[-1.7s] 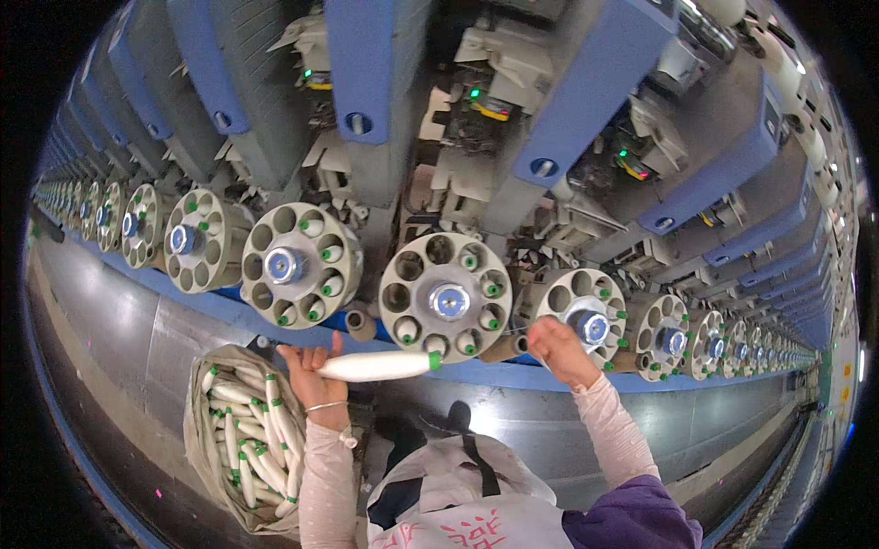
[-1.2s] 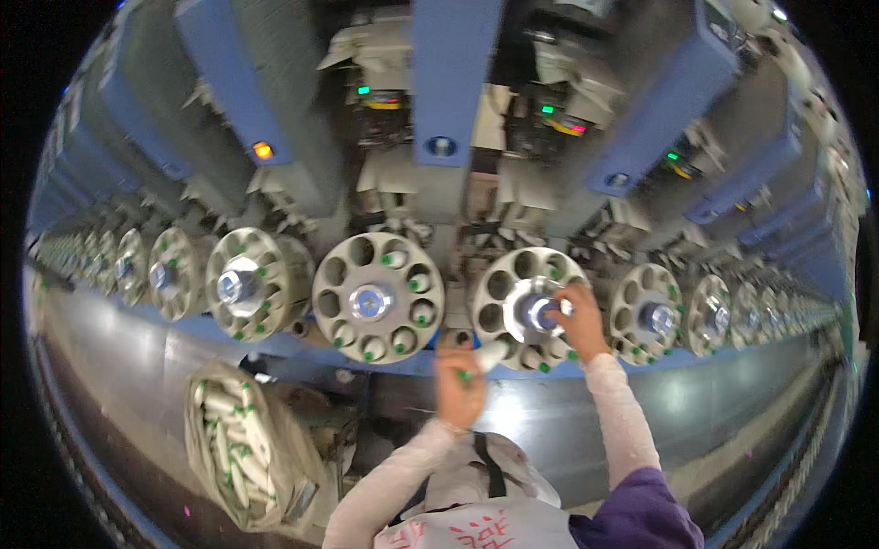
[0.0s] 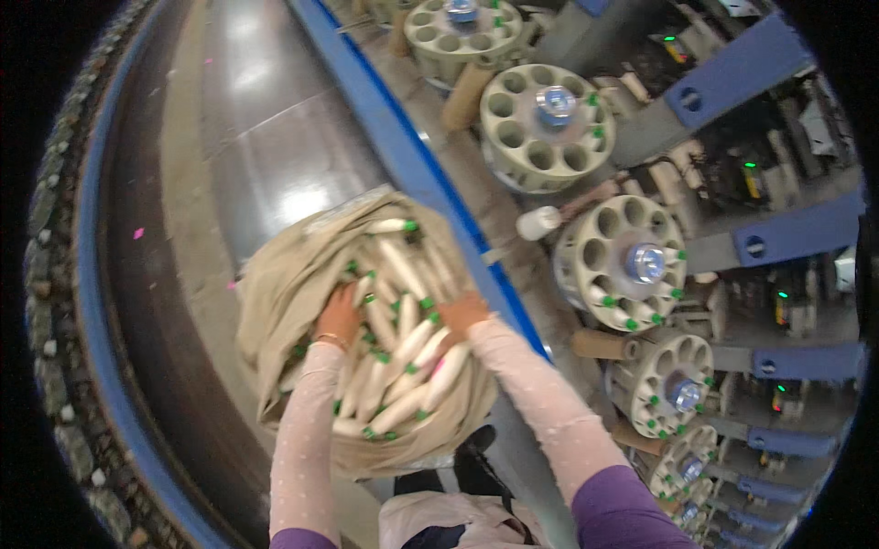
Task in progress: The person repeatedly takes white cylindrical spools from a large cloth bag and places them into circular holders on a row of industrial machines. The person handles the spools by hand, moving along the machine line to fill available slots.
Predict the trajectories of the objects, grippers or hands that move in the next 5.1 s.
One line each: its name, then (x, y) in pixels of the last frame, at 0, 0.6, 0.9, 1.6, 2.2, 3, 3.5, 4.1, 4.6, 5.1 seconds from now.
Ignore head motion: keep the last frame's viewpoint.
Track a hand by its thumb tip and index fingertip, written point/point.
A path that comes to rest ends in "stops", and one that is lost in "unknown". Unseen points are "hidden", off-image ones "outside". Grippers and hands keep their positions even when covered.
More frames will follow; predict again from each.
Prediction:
bunch of white spools: hidden (499, 347) (516, 308) (540, 262) (547, 264) (575, 266) (553, 273) hidden hidden hidden
brown cardboard cone: (604, 344) (604, 344) (604, 344) hidden hidden hidden hidden hidden (614, 351) (677, 291)
left hand: (356, 312)/(354, 284) (522, 331)/(511, 315) (503, 259)/(503, 260) (555, 250)/(548, 246) (522, 182)/(534, 204) (586, 273)/(593, 258) (553, 279)/(549, 259) (607, 293)/(622, 250) (691, 256)/(704, 218) (688, 251)/(680, 273)
right hand: (446, 353)/(444, 311) (544, 362)/(517, 354) (678, 314)/(667, 324) (678, 272)/(671, 281) (612, 292)/(603, 278) (644, 308)/(646, 302) (593, 248)/(591, 244) (710, 315)/(714, 306) (599, 342)/(629, 341) (733, 322)/(734, 291)

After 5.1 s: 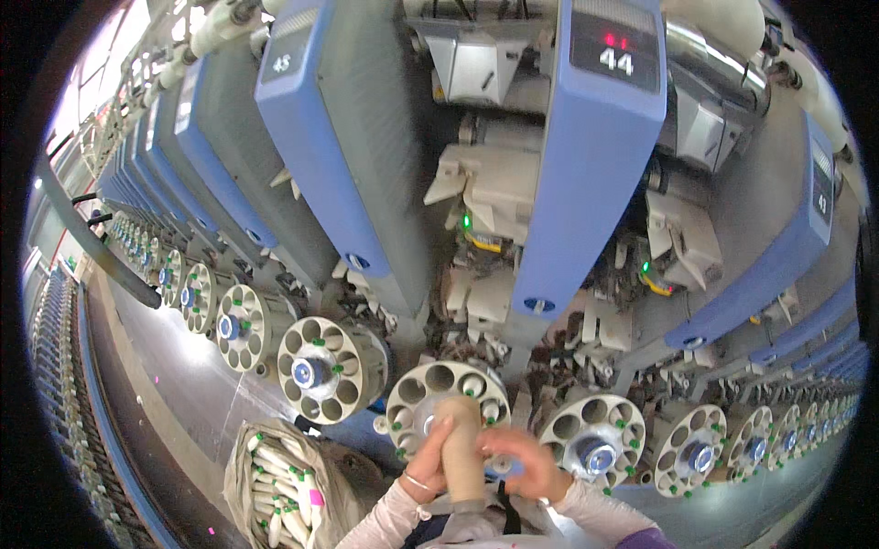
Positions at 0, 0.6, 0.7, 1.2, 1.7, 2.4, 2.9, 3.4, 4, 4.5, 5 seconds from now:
brown cardboard cone: (461, 450) (497, 510) (506, 518) (532, 464) hidden hidden hidden hidden hidden hidden hidden
bunch of white spools: hidden hidden hidden hidden hidden (290, 465) (290, 490) (305, 468) (293, 451) (298, 447) (269, 448)
white spool with green tips: hidden hidden hidden hidden hidden hidden hidden (312, 445) (307, 432) (315, 431) (360, 399)
left hand: (442, 418)/(473, 416) (494, 476)/(519, 492) (505, 482)/(528, 496) (482, 487)/(491, 488) (295, 521)/(281, 509) (336, 498)/(330, 484) (256, 476)/(253, 464) (252, 455)/(266, 448) (251, 438)/(261, 433) (270, 437)/(267, 431) (232, 432)/(228, 433)
right hand: (505, 467)/(500, 428) (549, 310)/(562, 305) (554, 328)/(567, 322) (382, 542)/(324, 545) (270, 505)/(268, 506) (295, 463)/(299, 455) (275, 437)/(276, 424) (372, 369)/(367, 376) (351, 403)/(349, 406) (319, 426)/(312, 406) (333, 428)/(337, 431)

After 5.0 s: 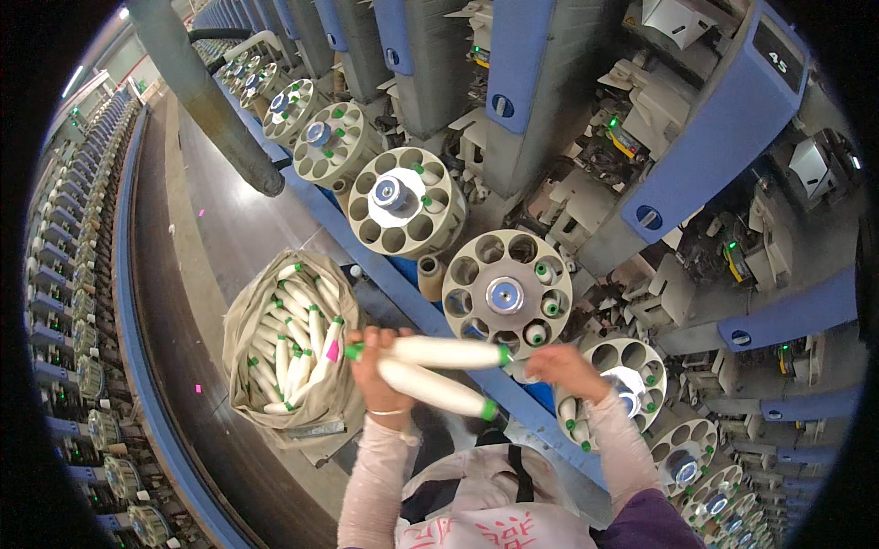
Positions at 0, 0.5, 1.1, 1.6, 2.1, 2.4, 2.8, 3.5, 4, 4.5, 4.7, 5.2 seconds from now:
bunch of white spools: (431, 371) (479, 361) (468, 344) (465, 332) (476, 328) (476, 328) (476, 328) (476, 328) (473, 328) (432, 344) (424, 351) hidden
white spool with green tips: (536, 334) (536, 334) (536, 334) (537, 334) (537, 335) (506, 351) (493, 361) (500, 345) (539, 341) (539, 341) (539, 341) hidden
left hand: (383, 339)/(367, 336) (491, 366)/(471, 366) (405, 302)/(419, 315) (460, 326)/(449, 330) (519, 358)/(536, 354) (467, 386)/(469, 382) (466, 379)/(467, 382) (459, 353)/(444, 350) (480, 352)/(468, 334) (401, 370)/(394, 360) (403, 370)/(394, 359) (497, 290)/(497, 284)
right hand: (522, 364)/(516, 365) (532, 358)/(524, 368) (511, 339)/(507, 323) (559, 311)/(562, 327) (628, 319)/(632, 310) (545, 338)/(539, 329) (502, 359)/(499, 338) (516, 354)/(521, 343) (575, 307)/(574, 311) (464, 328)/(463, 326) (439, 340)/(438, 332) (502, 263)/(502, 260)

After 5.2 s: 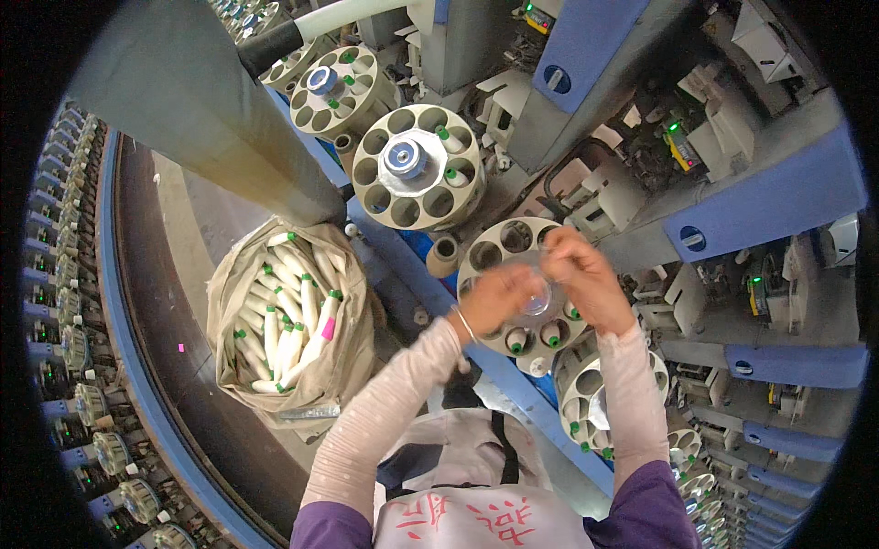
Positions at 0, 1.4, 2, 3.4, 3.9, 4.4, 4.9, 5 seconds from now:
beige cloth bag of spools: (291, 323) (243, 328) (244, 303) stops
bunch of white spools: hidden hidden hidden (438, 313) (432, 276) (521, 279) stops
left hand: (528, 293)/(526, 284) (182, 313)/(181, 297) (243, 348)/(246, 341) (426, 307)/(416, 301) (350, 213)/(377, 231) (511, 281)/(506, 272) (492, 368)/(490, 359) (467, 368)/(471, 364)
right hand: (547, 273)/(548, 270) (330, 325)/(333, 317) (255, 370)/(251, 369) (566, 308)/(576, 299) (559, 319)/(548, 322) (605, 326)/(606, 331) (535, 337)/(533, 336) (577, 305)/(574, 313)

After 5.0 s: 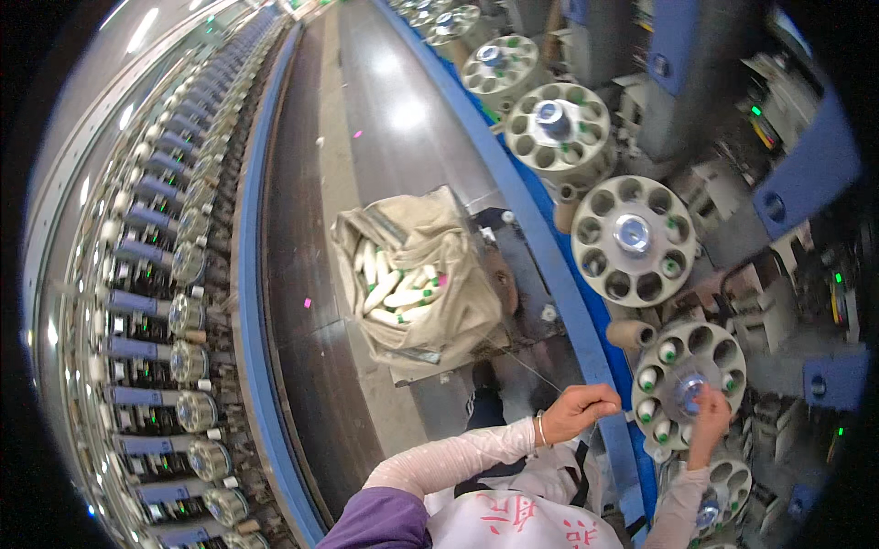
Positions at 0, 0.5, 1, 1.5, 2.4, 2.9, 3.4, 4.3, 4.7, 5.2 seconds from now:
bunch of white spools: hidden (414, 302) (425, 288) (475, 270) (610, 277) (553, 241) (579, 305) (544, 242) (596, 269) (596, 269)
left hand: (608, 408)/(612, 407) (411, 308)/(407, 285) (399, 305)/(398, 280) (453, 251)/(464, 226) (612, 277)/(610, 251) (543, 182)/(544, 188) (590, 243)/(588, 243) (500, 194)/(511, 205) (583, 256)/(580, 249) (427, 293)/(424, 292)
right hand: (702, 389)/(697, 394) (501, 316)/(500, 306) (443, 280)/(450, 274) (507, 215)/(500, 210) (693, 273)/(699, 272) (655, 281)/(646, 289) (736, 246)/(724, 247) (657, 237)/(648, 247) (664, 152)/(659, 168) (623, 217)/(621, 205)

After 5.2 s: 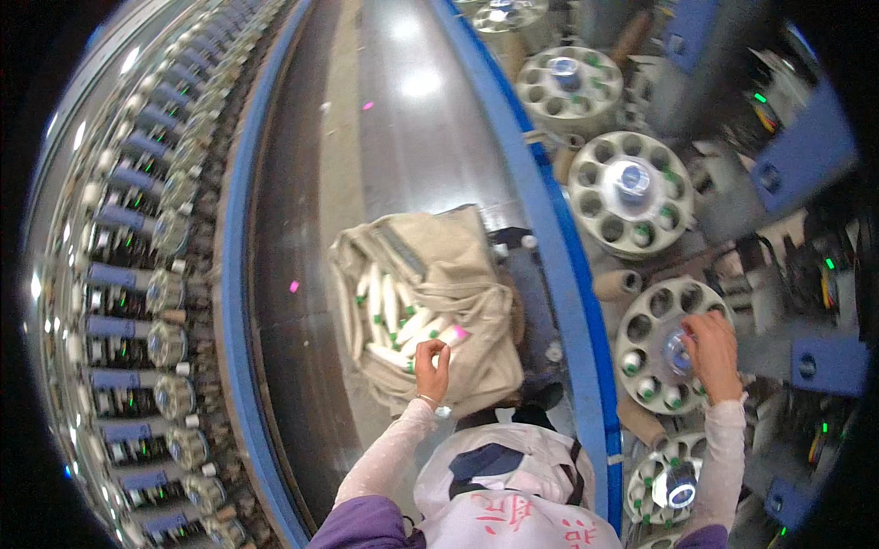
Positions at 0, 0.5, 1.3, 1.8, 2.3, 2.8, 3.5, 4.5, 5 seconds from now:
bunch of white spools: hidden (444, 336) (425, 264) (533, 380) (602, 430) (585, 431) (501, 294) (574, 261) (610, 249)
left hand: (449, 348)/(445, 344) (445, 342)/(441, 334) (410, 279)/(422, 257) (533, 350)/(549, 322) (594, 430)/(594, 418) (596, 437)/(602, 426) (490, 255)/(486, 218) (485, 181)/(503, 196) (614, 237)/(610, 231)
right hand: (681, 339)/(683, 327) (451, 328)/(442, 324) (486, 305)/(482, 297) (567, 395)/(580, 368) (674, 466)/(661, 473) (652, 461)/(660, 453) (631, 360)/(615, 373) (627, 291)/(625, 282) (710, 210)/(700, 224)

